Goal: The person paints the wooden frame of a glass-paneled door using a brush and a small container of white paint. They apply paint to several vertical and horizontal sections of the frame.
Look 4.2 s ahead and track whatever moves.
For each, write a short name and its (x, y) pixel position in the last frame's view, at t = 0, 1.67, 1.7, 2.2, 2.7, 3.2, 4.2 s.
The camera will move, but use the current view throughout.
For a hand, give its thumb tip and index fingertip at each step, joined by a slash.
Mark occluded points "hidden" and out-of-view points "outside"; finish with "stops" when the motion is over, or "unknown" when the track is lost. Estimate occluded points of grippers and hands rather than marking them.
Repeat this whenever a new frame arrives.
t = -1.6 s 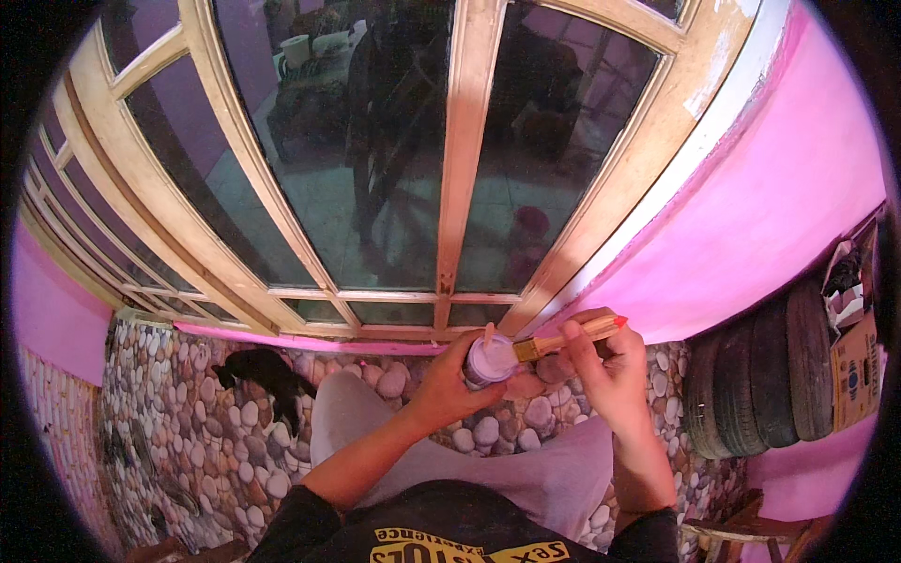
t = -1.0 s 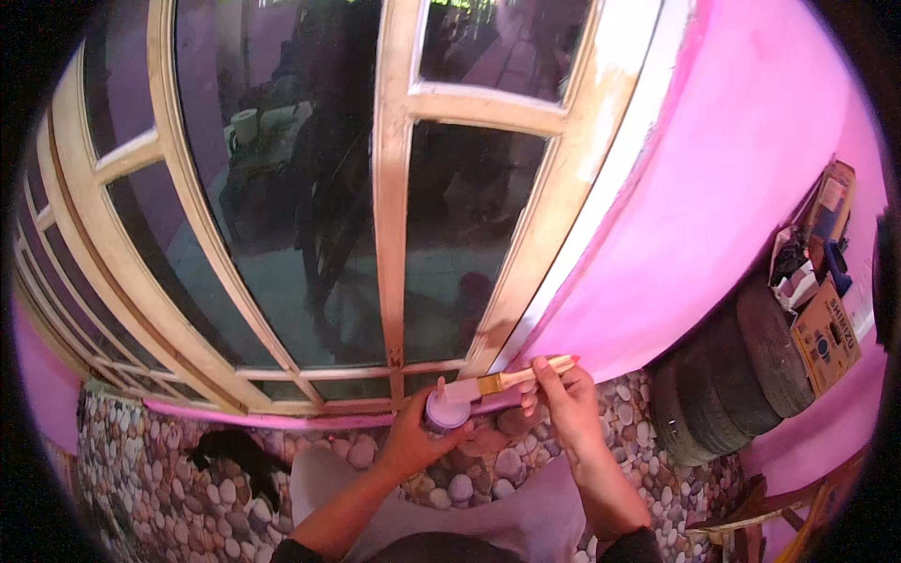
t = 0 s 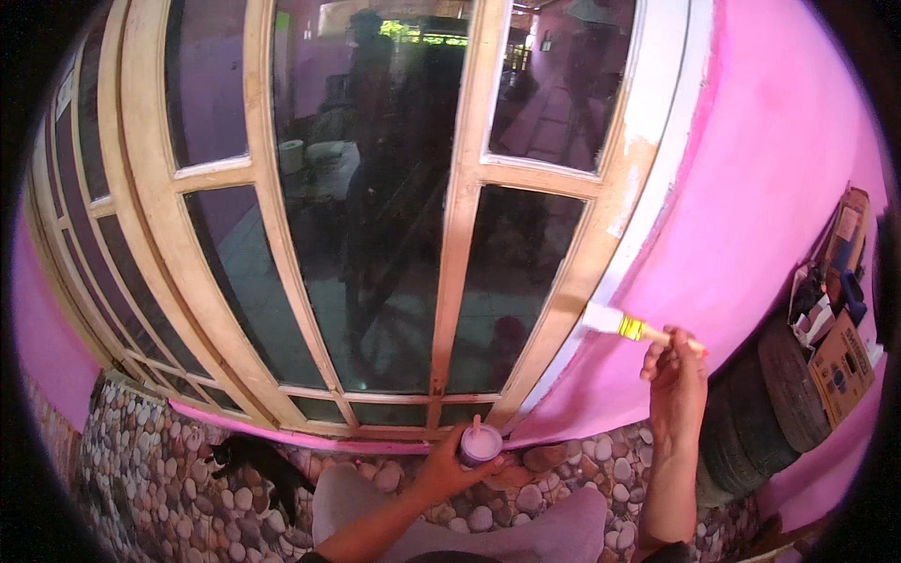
wooden paintbrush with red tip: (643, 331) (713, 129) (716, 133) (719, 117) (700, 167) (689, 188) (669, 205)
small paint container: (480, 446) (446, 475) (447, 475) (448, 479) (442, 481) (418, 482) (403, 488)
left hand: (502, 467)/(479, 427) (465, 494)/(445, 458) (466, 494)/(447, 460) (470, 496)/(450, 457) (461, 500)/(440, 464) (437, 493)/(415, 464) (423, 497)/(393, 466)
right hand: (681, 330)/(663, 328) (727, 132)/(720, 131) (730, 136)/(724, 134) (730, 123)/(722, 126) (704, 172)/(703, 167) (694, 193)/(692, 191) (680, 203)/(678, 207)

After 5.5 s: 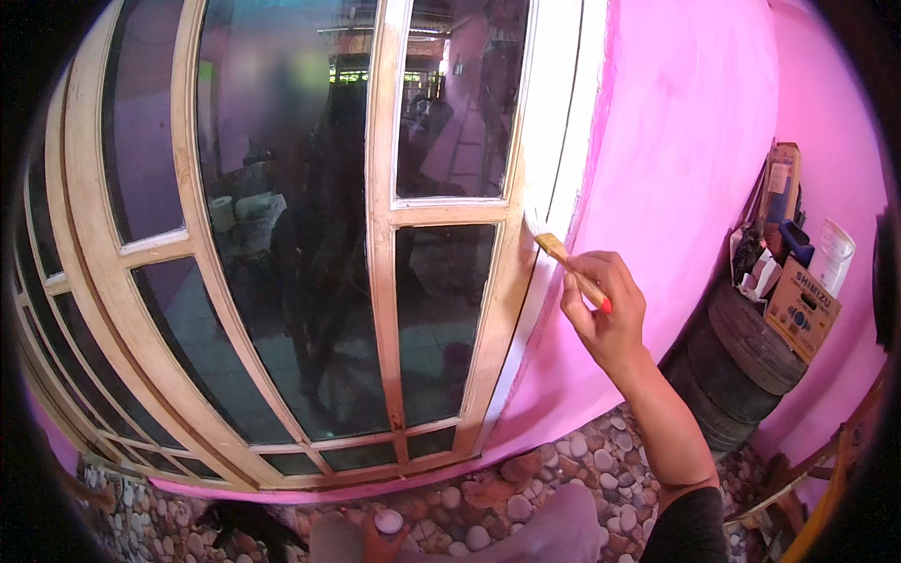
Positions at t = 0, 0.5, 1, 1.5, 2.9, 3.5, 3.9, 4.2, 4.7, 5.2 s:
wooden paintbrush with red tip: (566, 260) (589, 195) (584, 209) (611, 245) (545, 384) (544, 402) (551, 397) (563, 394) (564, 377) (584, 361)
small paint container: (389, 524) (393, 521) (392, 521) (381, 519) (45, 321) (97, 380) (176, 450) (259, 480) (326, 509) (346, 519)
left hand: (408, 529)/(374, 504) (411, 527)/(376, 503) (410, 527)/(374, 504) (401, 525)/(373, 509) (50, 308)/(50, 292) (109, 378)/(96, 350) (206, 457)/(179, 425) (290, 489)/(257, 461) (348, 509)/(320, 497) (368, 521)/(341, 510)
right hand: (572, 278)/(580, 260) (592, 200)/(595, 196) (588, 210)/(590, 207) (642, 247)/(631, 253) (570, 380)/(562, 381) (564, 392)/(562, 409) (572, 398)/(567, 403) (581, 396)/(576, 399) (585, 376)/(578, 384) (608, 360)/(601, 372)

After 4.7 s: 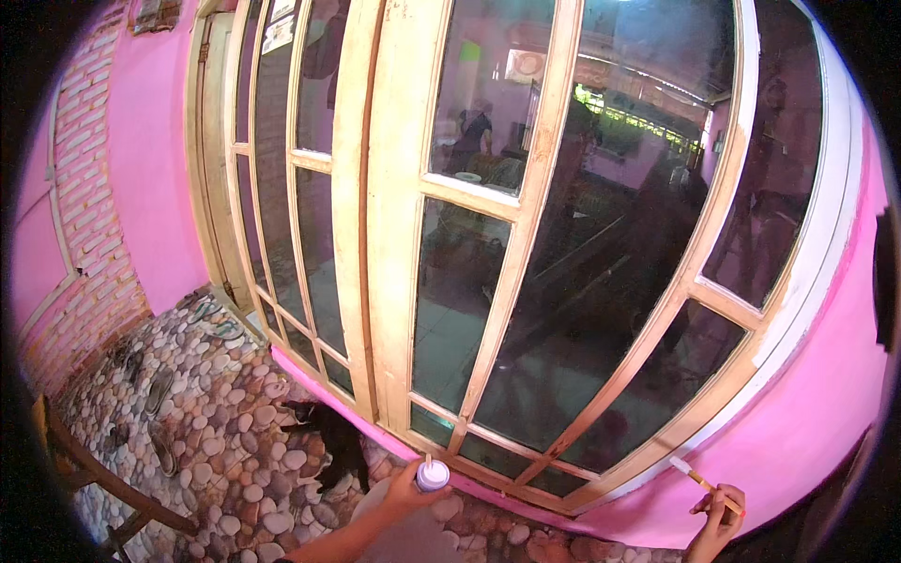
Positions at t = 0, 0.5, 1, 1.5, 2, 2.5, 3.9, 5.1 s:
wooden paintbrush with red tip: (707, 486) (729, 480) (798, 408) (819, 333) (794, 379) (825, 336) (798, 390) (604, 473)
small paint container: (432, 477) (433, 494) (432, 494) (431, 494) (433, 493) (430, 493) (444, 500) (541, 487)
left hand: (451, 489)/(436, 465) (450, 507)/(436, 484) unknown
right hand: (721, 493)/(711, 498) (746, 488)/(734, 496) (804, 414)/(803, 411) (827, 329)/(825, 329) (808, 370)/(804, 377) (832, 335)/(829, 337) (803, 398)/(803, 394) (606, 472)/(610, 469)

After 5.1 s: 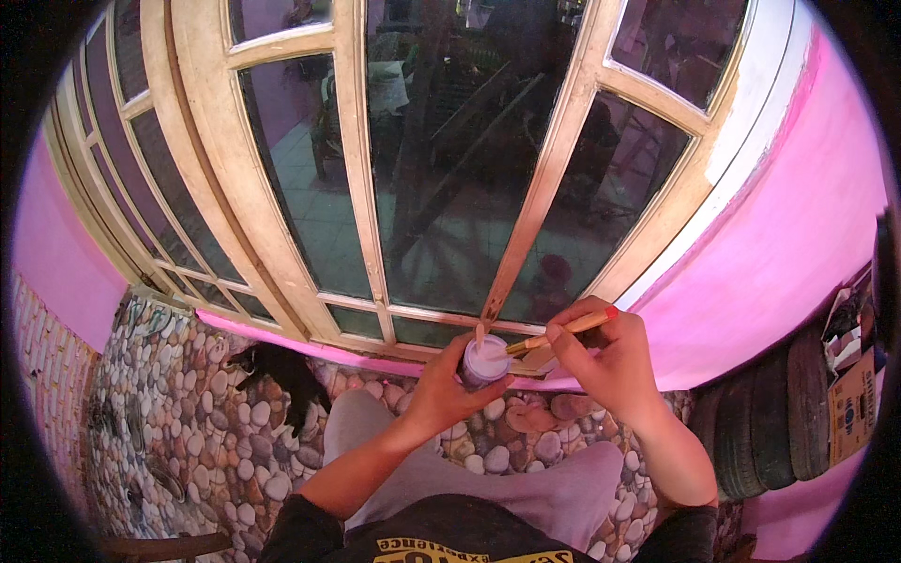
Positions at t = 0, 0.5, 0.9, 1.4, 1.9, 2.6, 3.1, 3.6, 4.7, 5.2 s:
wooden paintbrush with red tip: (552, 335) (560, 327) (695, 240) (813, 99) (805, 105) (828, 101) (793, 127) (797, 161) (775, 175) (787, 160)
small paint container: (486, 362) (487, 359) (451, 359) (360, 361) (251, 325) (112, 249) (154, 325) (287, 385) (353, 400) (371, 402)
left hand: (510, 380)/(487, 339) (511, 378)/(489, 338) (477, 381)/(450, 343) (388, 373)/(362, 344) (277, 329)/(255, 311) (119, 247)/(110, 248) (174, 320)/(157, 308) (308, 390)/(282, 375) (377, 403)/(349, 385) (396, 409)/(368, 389)
right hand: (553, 333)/(558, 328) (587, 304)/(582, 314) (730, 230)/(714, 239) (830, 96)/(821, 103) (824, 99)/(815, 103) unknown

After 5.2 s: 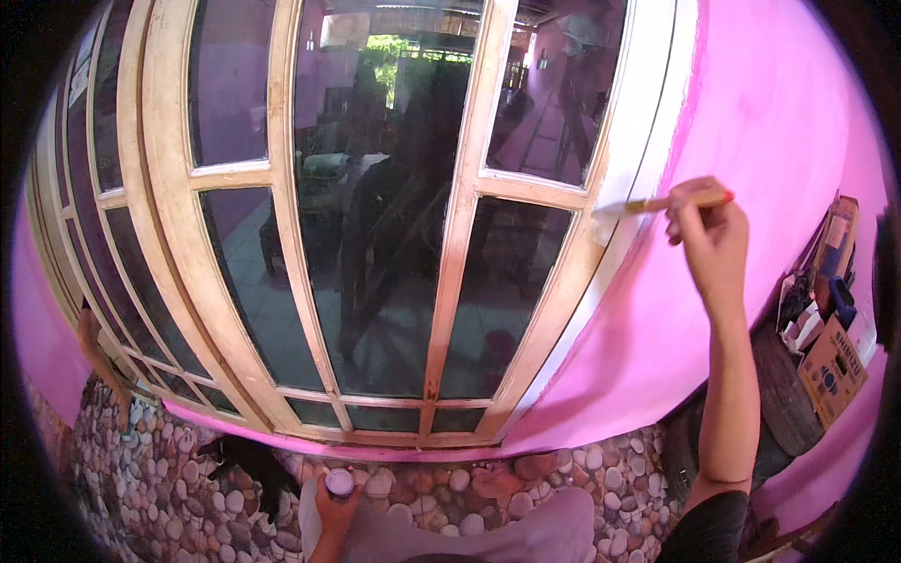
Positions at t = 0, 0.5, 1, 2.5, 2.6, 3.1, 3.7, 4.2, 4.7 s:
wooden paintbrush with red tip: (662, 204) (675, 166) (677, 154) (683, 133) (664, 162) (657, 167) (678, 160) (680, 228) (660, 239)
right hand: (675, 192)/(673, 198) (683, 156)/(680, 162) (686, 143)/(684, 150) (695, 117)/(691, 129) (680, 139)/(678, 152) (673, 142)/(674, 154) (687, 143)/(684, 152) (711, 231)/(700, 228) (692, 242)/(683, 239)

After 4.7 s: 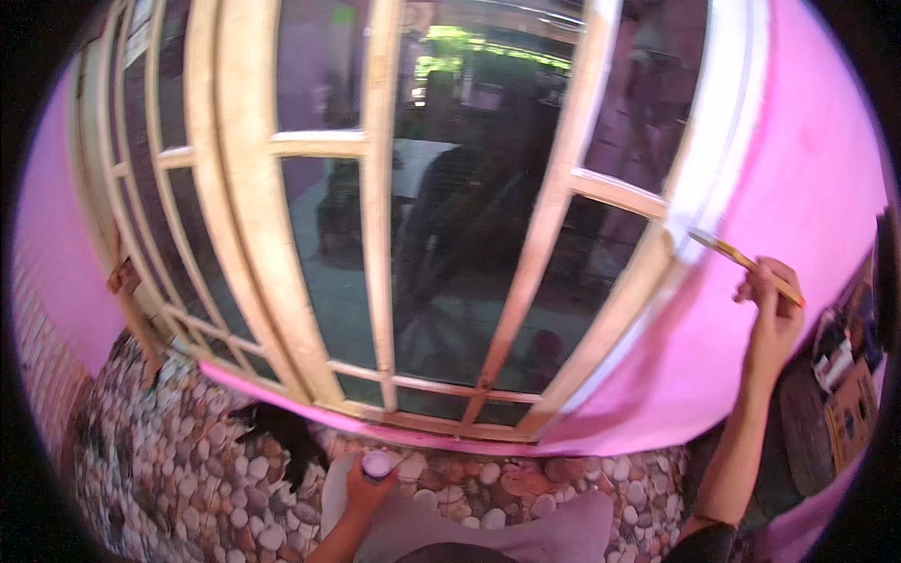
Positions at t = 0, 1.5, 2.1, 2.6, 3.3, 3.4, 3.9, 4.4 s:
wooden paintbrush with red tip: (743, 262) (735, 242) (737, 234) (733, 243) (732, 236) (753, 214) (736, 229) (734, 237)
right hand: (770, 269)/(763, 265) (749, 230)/(745, 238) (749, 220)/(744, 227) (744, 229)/(741, 241) (734, 231)/(731, 238) (752, 211)/(748, 218) (738, 225)/(734, 233) (733, 230)/(728, 238)

